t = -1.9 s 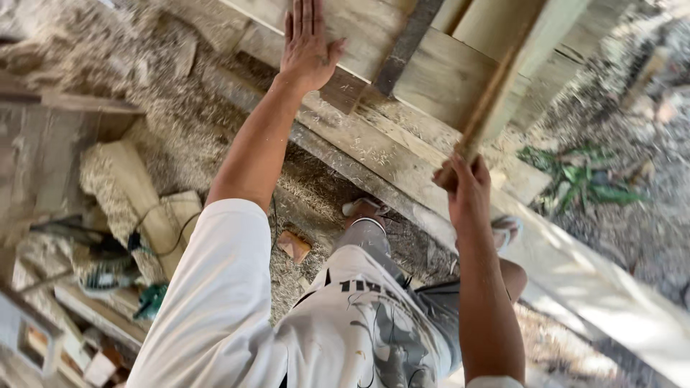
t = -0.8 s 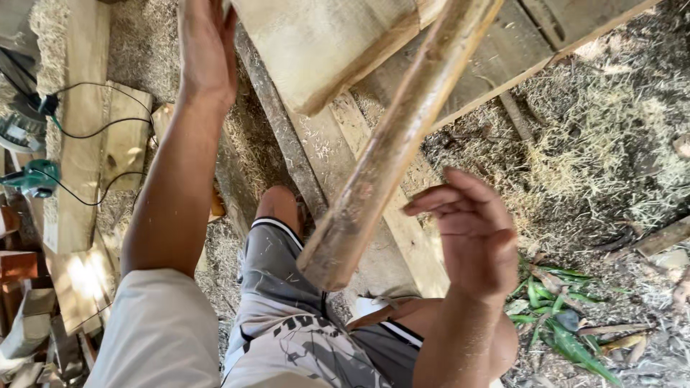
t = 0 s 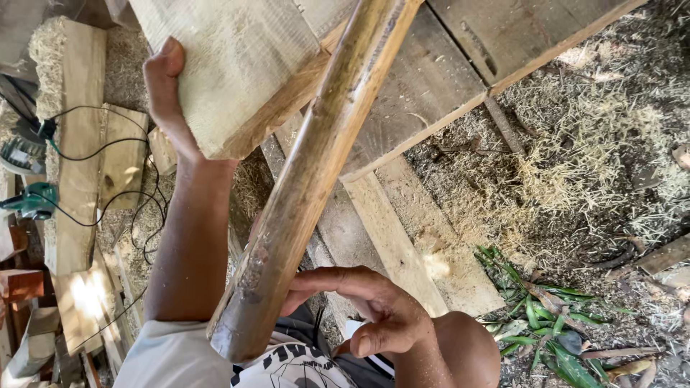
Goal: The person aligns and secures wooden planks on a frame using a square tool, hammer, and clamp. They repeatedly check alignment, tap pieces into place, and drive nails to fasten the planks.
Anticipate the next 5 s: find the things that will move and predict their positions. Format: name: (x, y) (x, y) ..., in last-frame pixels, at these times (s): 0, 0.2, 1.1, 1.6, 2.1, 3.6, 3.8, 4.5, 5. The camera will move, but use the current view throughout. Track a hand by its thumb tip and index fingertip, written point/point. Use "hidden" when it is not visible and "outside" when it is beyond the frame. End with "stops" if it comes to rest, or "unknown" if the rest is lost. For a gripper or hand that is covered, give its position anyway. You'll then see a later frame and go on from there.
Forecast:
left hand: (193, 69)/(201, 75) (186, 65)/(196, 71) (163, 63)/(197, 47) (182, 67)/(212, 43) (198, 46)/outside outside outside (305, 55)/(258, 16) (133, 324)/(131, 334)
right hand: (361, 349)/(295, 281) (367, 348)/(301, 279) (386, 327)/(320, 266) (401, 298)/(340, 241) (418, 232)/(373, 179) (441, 263)/(398, 177) (450, 246)/(409, 168) (308, 74)/(351, 24) (376, 31)/outside

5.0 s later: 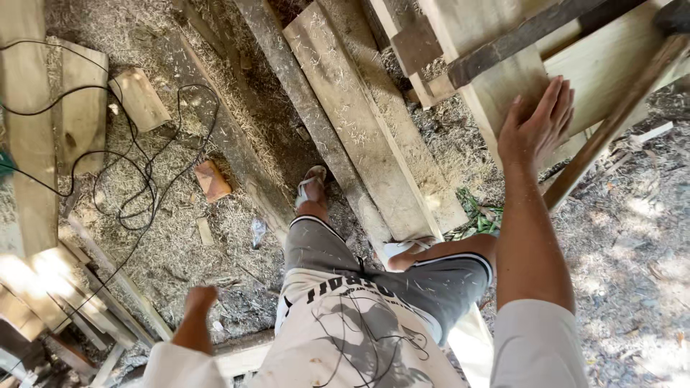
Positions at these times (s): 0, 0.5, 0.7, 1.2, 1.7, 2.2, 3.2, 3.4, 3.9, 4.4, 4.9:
left hand: (224, 278)/(215, 288) (337, 228)/(335, 229) (338, 232)/(336, 233) (340, 228)/(339, 229) (345, 224)/(345, 224) (345, 227)/(345, 225) (327, 202)/(332, 194) (251, 207)/(256, 204) (208, 214)/(214, 217) (67, 5)/(82, 12) outside
right hand: (521, 94)/(563, 77) (513, 104)/(545, 83) (510, 105)/(543, 82) (508, 104)/(540, 81) (512, 99)/(542, 78) (510, 101)/(543, 77) (518, 103)/(545, 82) (523, 99)/(550, 77) (544, 95)/(553, 86) outside outside

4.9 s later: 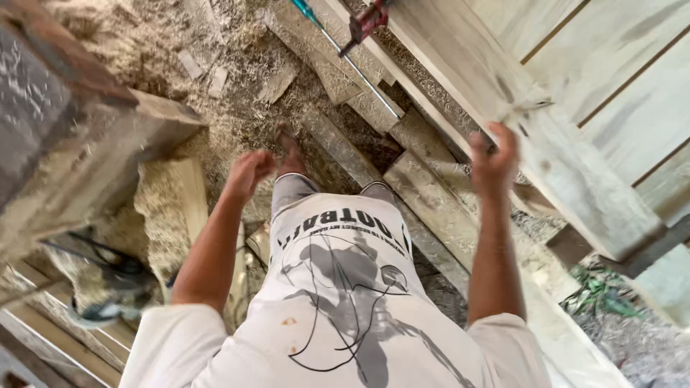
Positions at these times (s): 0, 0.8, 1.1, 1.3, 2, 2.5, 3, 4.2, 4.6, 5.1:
teal-handled screwdriver: (336, 47) (324, 74) (322, 74) (321, 62) (322, 57) (350, 84) (355, 115) (370, 118) (364, 110) (363, 104)
left hand: (266, 145)/(273, 153) outside/(289, 4) (316, 11)/(305, 23) (316, 9)/(313, 20) outside/(311, 32) (399, 93)/(390, 100) (337, 79)/(348, 89) (360, 102)/(339, 111) (354, 101)/(349, 105) (343, 100)/(319, 96)
right hand: (473, 133)/(487, 125) (369, 90)/(367, 116) (358, 77)/(353, 99) (356, 73)/(352, 92) (352, 77)/(348, 87) (344, 84)/(355, 78) (329, 95)/(334, 99) (391, 154)/(386, 160) (392, 145)/(386, 155) (380, 142)/(383, 153)

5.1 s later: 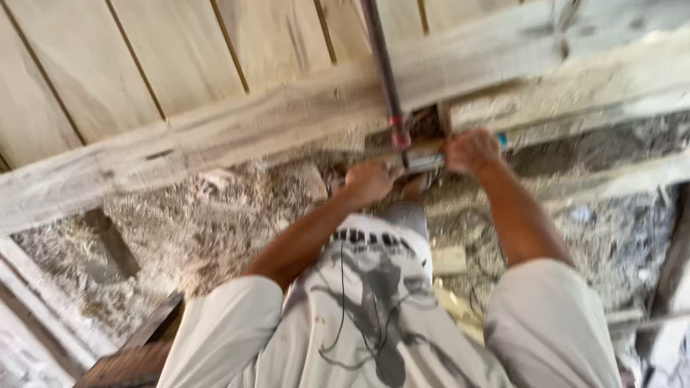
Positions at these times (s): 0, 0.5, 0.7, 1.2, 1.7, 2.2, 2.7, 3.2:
left hand: (401, 169)/(378, 183) (353, 176)/(354, 171) (325, 178)/(321, 180) (297, 194)/(281, 167) (445, 73)/(435, 38) outside outside outside
right hand: (450, 151)/(463, 155) (424, 163)/(429, 137) (425, 205)/(429, 192) (567, 255)/(562, 255) (539, 173)/(540, 169) outside outside outside

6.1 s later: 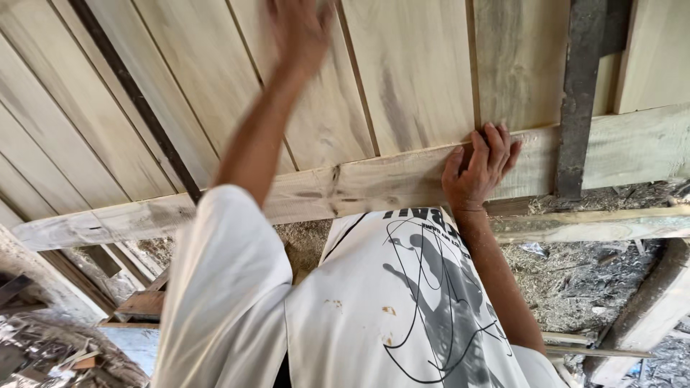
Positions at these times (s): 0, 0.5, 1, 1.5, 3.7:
left hand: (342, 21)/outside (416, 96)/(383, 49) (487, 60)/(466, 3) (431, 29)/outside outside
right hand: (462, 147)/(473, 133) (472, 139)/(479, 128) (491, 139)/(498, 127) (674, 83)/outside unknown

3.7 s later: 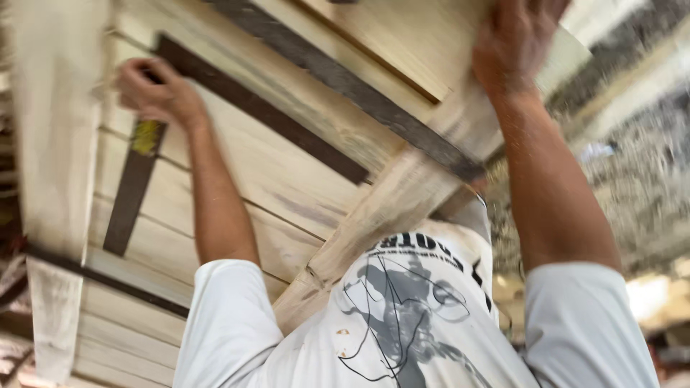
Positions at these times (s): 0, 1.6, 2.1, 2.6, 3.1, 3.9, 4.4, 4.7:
sledgehammer with wooden handle: outside outside outside outside (473, 119) (399, 257) (311, 298) (311, 298)
dark metal carpenter's square: (170, 59) (165, 98) stops
left hand: (144, 46)/(146, 55) (458, 133)/(454, 94) (369, 183)/(334, 173) (372, 169)/(333, 160) (365, 162)/(330, 151) (441, 273)/(433, 267) (439, 332)/(442, 324) (425, 346)/(429, 335)

